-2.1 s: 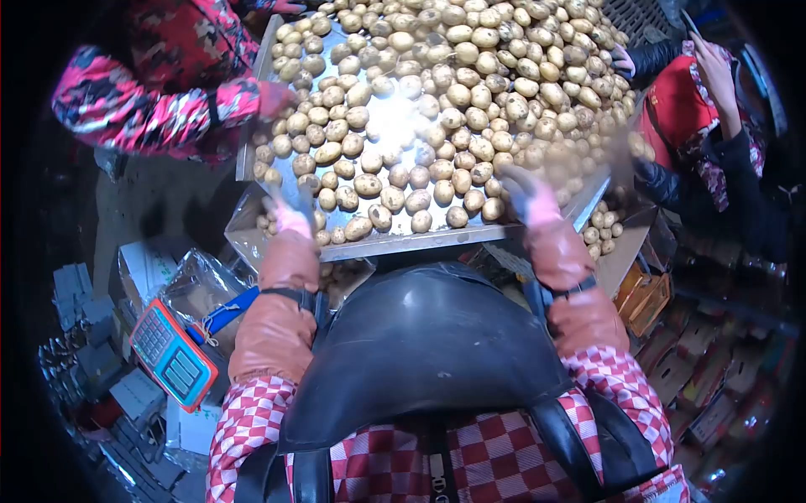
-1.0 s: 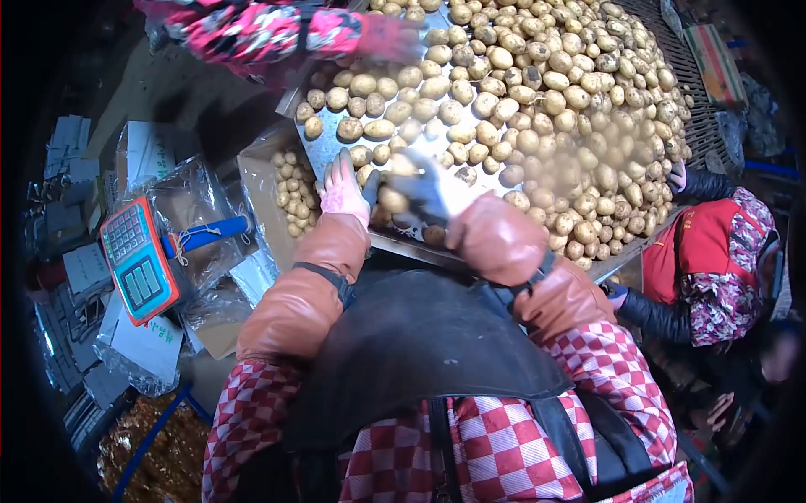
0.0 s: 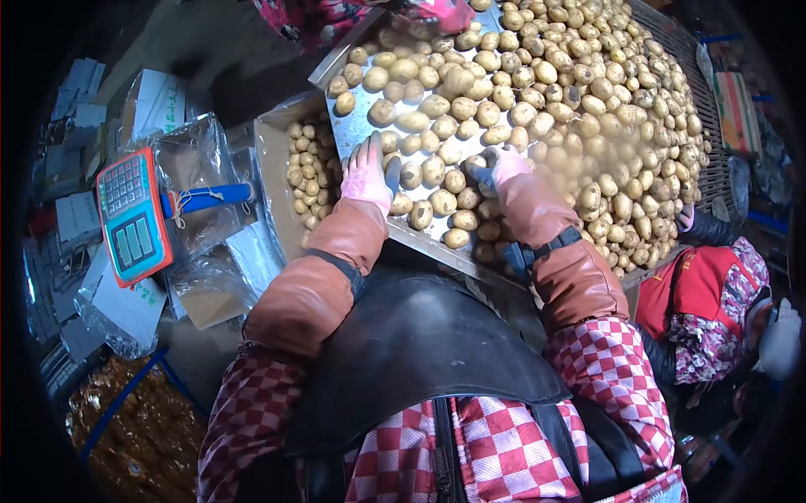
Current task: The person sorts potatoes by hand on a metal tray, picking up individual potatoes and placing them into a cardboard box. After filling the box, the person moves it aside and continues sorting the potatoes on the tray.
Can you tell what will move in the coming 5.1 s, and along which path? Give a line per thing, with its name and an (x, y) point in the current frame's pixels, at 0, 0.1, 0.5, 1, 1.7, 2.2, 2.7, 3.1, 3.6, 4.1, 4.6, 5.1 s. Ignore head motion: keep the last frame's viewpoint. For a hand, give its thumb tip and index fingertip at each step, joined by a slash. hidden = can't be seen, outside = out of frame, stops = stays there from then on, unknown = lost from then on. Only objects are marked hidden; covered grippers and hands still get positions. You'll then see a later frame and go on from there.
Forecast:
left hand: (400, 162)/(379, 133) (398, 160)/(379, 132) (389, 171)/(377, 140) (400, 160)/(380, 130) (387, 169)/(379, 130) (397, 163)/(381, 133) (416, 171)/(393, 139) (412, 180)/(396, 141) (341, 159)/(340, 136) (537, 252)/(539, 242) (534, 275)/(548, 267) (533, 276)/(538, 279)
right hand: (478, 170)/(491, 151) (479, 156)/(489, 150) (390, 142)/(399, 126) (424, 135)/(424, 123) (478, 134)/(478, 120) (509, 155)/(509, 133) (545, 239)/(550, 222) (471, 241)/(475, 231) (511, 278)/(516, 260) (567, 295)/(579, 285) (613, 270)/(609, 255) (582, 289)/(590, 277)

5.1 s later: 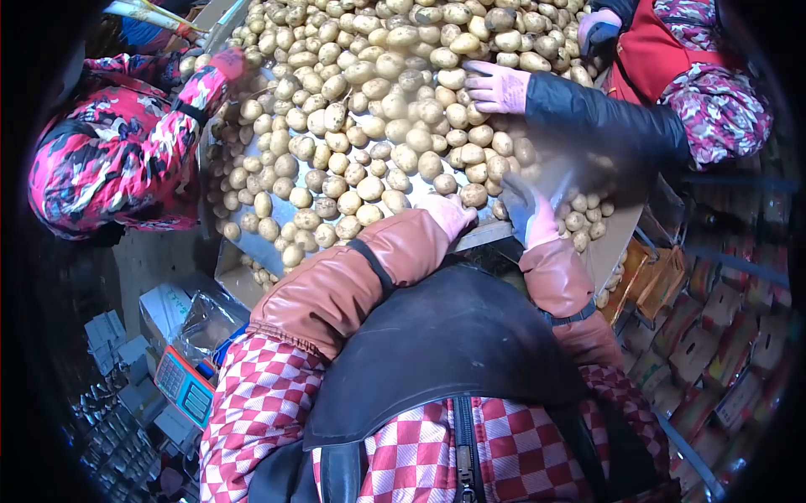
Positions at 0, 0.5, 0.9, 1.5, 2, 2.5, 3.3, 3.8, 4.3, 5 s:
yellow potato: hidden hidden hidden hidden hidden hidden hidden (270, 179) (257, 221) hidden
handful of yellow potatoes: hidden hidden hidden hidden hidden hidden hidden hidden (456, 194) (435, 200)
left hand: (460, 222)/(474, 217) (281, 245)/(263, 236) (318, 214)/(311, 196) (345, 161)/(344, 152) (347, 157)/(348, 155) (321, 205)/(332, 189) (306, 174)/(304, 168) (297, 184)/(283, 171) (247, 223)/(258, 211) (288, 197)/(289, 191)
right hand: (511, 193)/(512, 172) (447, 138)/(429, 126) (433, 137)/(417, 125) (435, 150)/(409, 136) (427, 145)/(408, 135) (334, 185)/(328, 191) (434, 177)/(431, 172) (466, 195)/(463, 182) (457, 195)/(451, 180) (421, 212)/(431, 200)

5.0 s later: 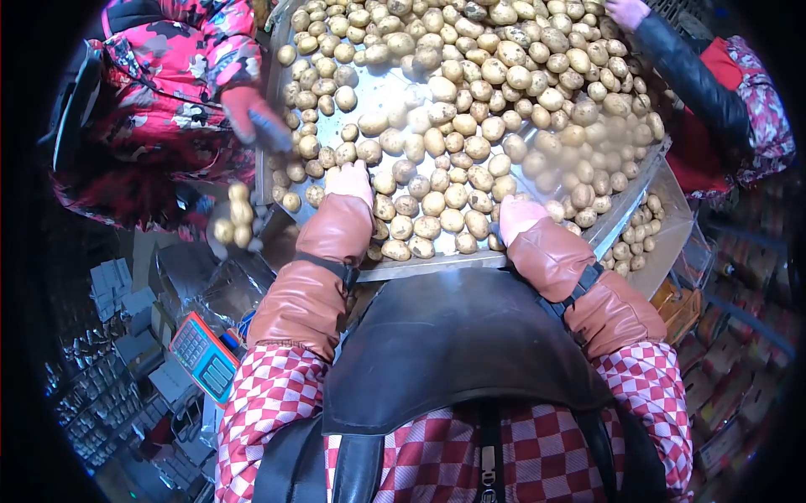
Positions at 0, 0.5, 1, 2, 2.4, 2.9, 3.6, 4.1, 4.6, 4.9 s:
handful of yellow potatoes: (522, 212) (505, 213) (385, 204) hidden hidden hidden hidden hidden hidden hidden
handful of yellow potatoes: hidden hidden hidden hidden hidden (510, 127) (525, 183) (522, 178) (515, 192) (422, 229)
left hand: (365, 178)/(365, 171) (393, 184)/(387, 172) (395, 209)/(391, 182) (480, 137)/(480, 107) (424, 139)/(419, 113) (409, 143)/(410, 121) (462, 142)/(441, 131) (473, 164)/(476, 159) (447, 216)/(445, 198) (401, 291)/(406, 277)
right hand: (503, 220)/(513, 209) (509, 216)/(514, 203) (393, 204)/(402, 168) (529, 198)/(520, 181) (531, 122)/(520, 103) (528, 132)/(516, 114) (518, 183)/(509, 165) (521, 181)/(500, 169) (533, 185)/(507, 173) (420, 198)/(401, 211)

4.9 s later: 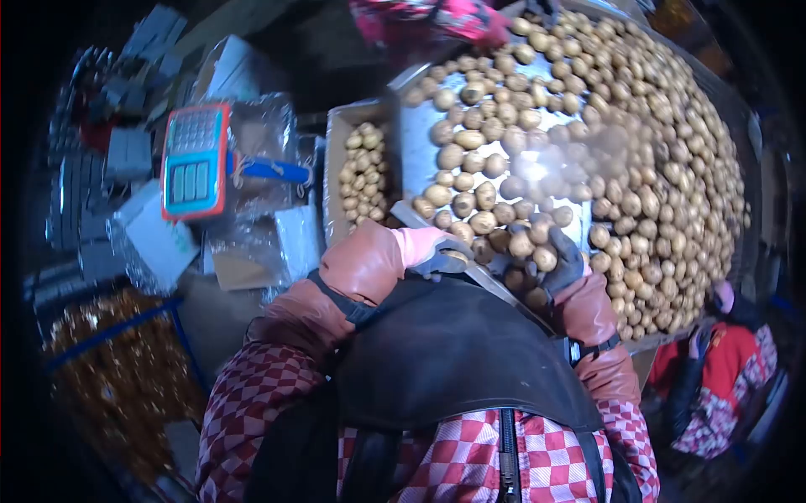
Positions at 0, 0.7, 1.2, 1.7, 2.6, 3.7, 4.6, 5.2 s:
handful of yellow potatoes: (534, 243) (445, 243) hidden hidden hidden hidden hidden hidden
oblong yellow potato: hidden hidden (573, 330) (603, 373) hidden hidden hidden hidden
handful of yellow potatoes: hidden hidden hidden hidden hidden hidden (567, 276) (359, 202)
left hand: (469, 268)/(472, 260) (426, 207)/(431, 200) (531, 278)/(554, 250) (588, 200)/(594, 186) (584, 244)/(591, 238) (566, 266)/(571, 260) (560, 269)/(561, 251) (360, 199)/(362, 177)
right hand: (559, 224)/(529, 216) (454, 231)/(443, 220) (584, 329)/(574, 317) (615, 375)/(605, 361) (635, 353)/(639, 341) (592, 296)/(605, 294) (583, 289)/(573, 269) (368, 209)/(376, 189)

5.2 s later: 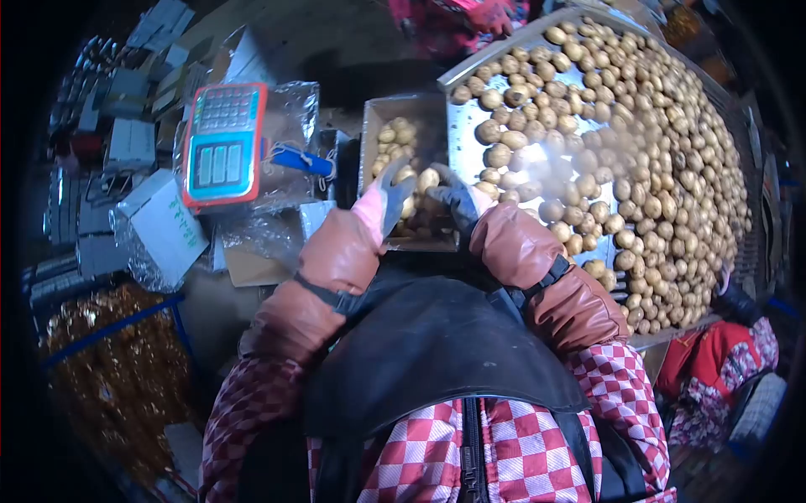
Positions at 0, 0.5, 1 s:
left hand: (420, 181)/(416, 162) (391, 211)/(396, 206) (374, 237)/(377, 232)
right hand: (432, 190)/(431, 173) (478, 211)/(468, 199) (488, 245)/(475, 238)

